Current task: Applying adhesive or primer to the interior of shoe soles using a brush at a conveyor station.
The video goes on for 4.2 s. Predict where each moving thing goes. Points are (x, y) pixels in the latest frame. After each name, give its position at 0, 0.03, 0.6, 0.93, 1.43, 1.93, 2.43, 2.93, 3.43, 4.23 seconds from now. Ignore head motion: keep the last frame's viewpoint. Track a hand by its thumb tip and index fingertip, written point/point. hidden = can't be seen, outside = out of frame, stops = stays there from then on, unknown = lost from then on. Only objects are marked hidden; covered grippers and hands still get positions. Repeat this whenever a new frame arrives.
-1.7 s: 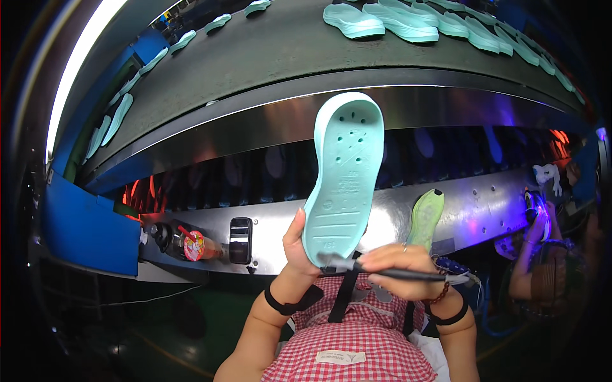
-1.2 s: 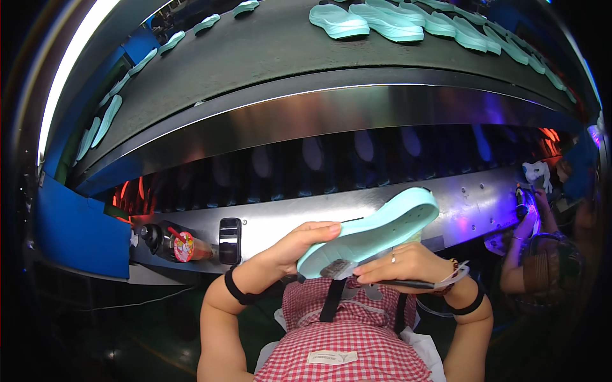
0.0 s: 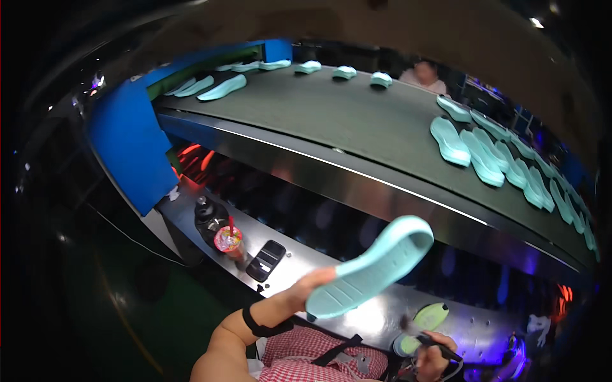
black-handled glue brush: (430, 342) (434, 338) (421, 330) (422, 336) (441, 334) (421, 319) (391, 349) (421, 317) (423, 334) (429, 343)
turquoise shoe sole: (371, 269) (363, 253) (243, 91) stops
turquoise shoe sole: (449, 141) (449, 141) (449, 141) (443, 135) (406, 188) (376, 315) (362, 297) (375, 311) (378, 303) (364, 272)
left hand: (337, 270)/(359, 272) (320, 259)/(348, 259) (417, 161)/(404, 133) (464, 174)/(459, 145) (390, 226)/(395, 208) (366, 288)/(399, 304) (349, 272)/(384, 286) (366, 283)/(399, 297) (368, 274)/(400, 286) (333, 259)/(390, 255)
right hand: (424, 342)/(417, 332) (431, 345)/(420, 334) (418, 331)/(411, 326) (415, 338)/(421, 329) (437, 335)/(440, 327) (416, 320)/(419, 310) (378, 350)/(377, 341) (411, 318)/(413, 308) (405, 337)/(406, 326) (409, 348)/(414, 337)

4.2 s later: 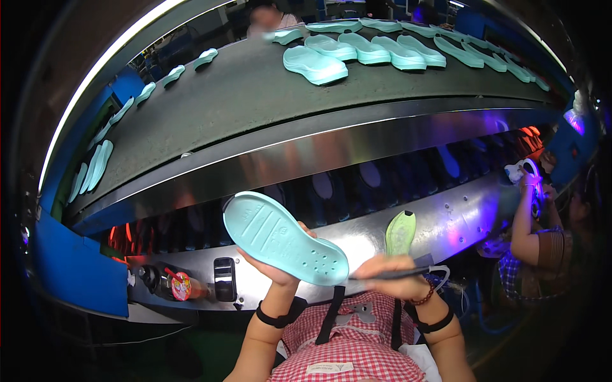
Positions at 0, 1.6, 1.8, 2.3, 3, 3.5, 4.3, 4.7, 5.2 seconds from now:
black-handled glue brush: (384, 275) (369, 269) (374, 291) (389, 306) (391, 289) (371, 274) (386, 306) (382, 301) (360, 322)
turquoise shoe sole: (284, 240) (314, 218) (332, 223) (369, 244) (345, 260) (335, 270) (319, 260) (292, 264) (295, 241)
left hand: (236, 252)/(282, 216) (285, 265)/(317, 230) (293, 248)/(329, 235) (328, 245)/(354, 248) (302, 255)/(322, 250) (291, 250)/(339, 239) (271, 256)/(321, 231) (252, 270)/(297, 239) (263, 273)/(303, 247)
right hand: (367, 290)/(361, 278) (367, 276)/(359, 268) (364, 299)/(354, 290) (377, 310)/(368, 302) (393, 297)/(385, 290) (365, 283)/(362, 273) (379, 314)/(372, 306) (379, 310)/(371, 301) (351, 325)/(340, 316)

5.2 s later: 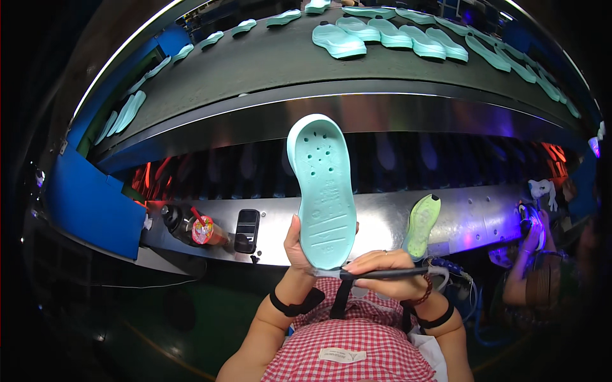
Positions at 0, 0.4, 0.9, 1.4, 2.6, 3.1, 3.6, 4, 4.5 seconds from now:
black-handled glue brush: (371, 274) (384, 278) (397, 267) (417, 240) (420, 222) (428, 231) (408, 225) (381, 211) (390, 230)
turquoise shoe sole: (323, 192) (340, 185) (362, 230) (363, 211) (152, 89) stops
turquoise shoe sole: (338, 41) (338, 41) (338, 41) (338, 41) (338, 41) (306, 67) (353, 214) (375, 224) (370, 222)
left hand: (290, 215)/(331, 196) (303, 200)/(341, 189) (344, 217)/(359, 220) (346, 203)/(360, 208) (324, 63)/(306, 50) (313, 84)/(297, 73) (332, 217)/(361, 211) (335, 209)/(366, 204) (327, 205)/(366, 198)
right hand: (361, 277)/(354, 264) (374, 284)/(366, 273) (395, 265)/(375, 265) (412, 246)/(402, 239) (420, 224)/(418, 216) (421, 233)/(417, 228) (408, 229)/(405, 217) (375, 213)/(374, 204) (382, 234)/(378, 224)

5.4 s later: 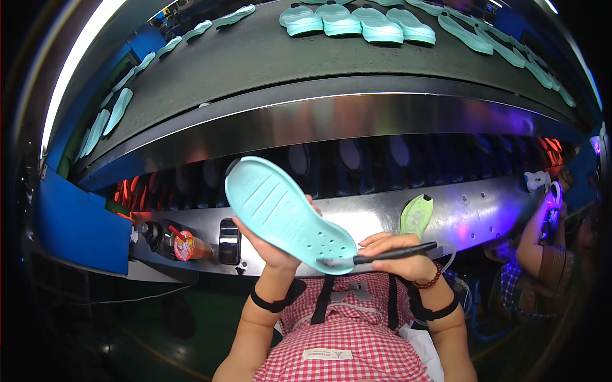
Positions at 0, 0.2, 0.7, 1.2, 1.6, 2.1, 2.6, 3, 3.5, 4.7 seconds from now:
black-handled glue brush: (381, 256) (369, 261) (380, 275) (394, 259) (376, 257) (365, 257) (380, 260) (365, 256) (364, 258) (389, 266)
turquoise shoe sole: (289, 216) (321, 201) (365, 243) (345, 249) (321, 244) (317, 239) (292, 222) (298, 199) (319, 192) (347, 236)
left hand: (237, 224)/(285, 190) (290, 231)/(328, 212) (334, 242)/(354, 241) (298, 242)/(326, 239) (286, 222)/(333, 213) (272, 223)/(319, 203) (246, 218)/(294, 189) (263, 233)/(309, 202) (275, 222)/(315, 204) (322, 236)/(340, 234)
right hand: (373, 272)/(366, 261) (363, 267)/(355, 256) (380, 284)/(368, 279) (389, 273)/(382, 263) (367, 265)/(364, 251) (355, 274)/(350, 261) (370, 284)/(362, 270) (367, 263)/(358, 253) (355, 279)/(346, 266) (383, 275)/(371, 262)

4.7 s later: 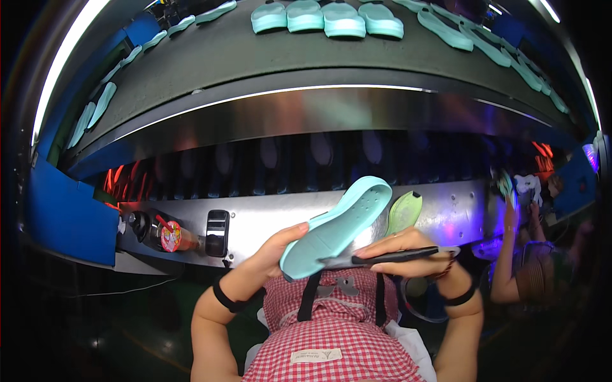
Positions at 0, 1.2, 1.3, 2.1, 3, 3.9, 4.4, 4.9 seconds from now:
black-handled glue brush: (379, 258) (367, 230) (368, 230) (376, 232) (393, 236) (409, 223) (390, 230) (357, 227)
turquoise shoe sole: (337, 228) (125, 86) stops
turquoise shoe sole: (269, 18) (269, 18) (269, 18) (269, 18) (371, 28) (341, 219) (359, 236) (349, 229)
turquoise shoe sole: (304, 16) (304, 16) (304, 16) (304, 16) (399, 45) (386, 26) stops
turquoise shoe sole: (343, 20) (343, 20) (343, 20) (343, 20) (439, 45) (430, 41) stops
turquoise shoe sole: (381, 21) (381, 21) (381, 21) (381, 21) (461, 48) (458, 42) stops
left hand: (311, 227)/(329, 226) (379, 261)/(387, 243) (381, 264)/(389, 246) (327, 131)/(333, 104) (363, 38)/(347, 35) (298, 222)/(341, 212) (315, 212)/(353, 208) (311, 216)/(343, 206)
right hand: (373, 267)/(361, 253) (355, 245)/(350, 231) (356, 246)/(351, 231) (374, 236)/(372, 226) (388, 239)/(390, 230) (400, 227)/(401, 215) (380, 236)/(375, 228) (350, 227)/(348, 217)

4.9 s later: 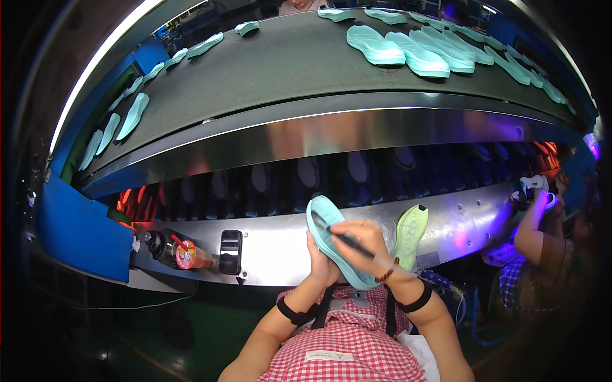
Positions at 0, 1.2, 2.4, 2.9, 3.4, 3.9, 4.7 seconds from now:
black-handled glue brush: (346, 241) (373, 268) (382, 283) (392, 266) (367, 257) (358, 257) (371, 264)
turquoise shoe sole: (341, 244) (293, 223) (353, 252) (336, 249) (316, 249) (306, 242) (284, 220)
left hand: (307, 233)/(338, 223) (242, 229)/(290, 198) (319, 247)/(344, 248) (277, 244)/(300, 245) (280, 229)/(323, 218) (260, 232)/(308, 211) (242, 216)/(291, 192)
right hand: (339, 241)/(338, 232) (368, 276)/(362, 264) (385, 296)/(371, 292) (389, 282)/(381, 275) (358, 264)/(354, 252) (348, 275)/(342, 263) (365, 280)/(358, 269)

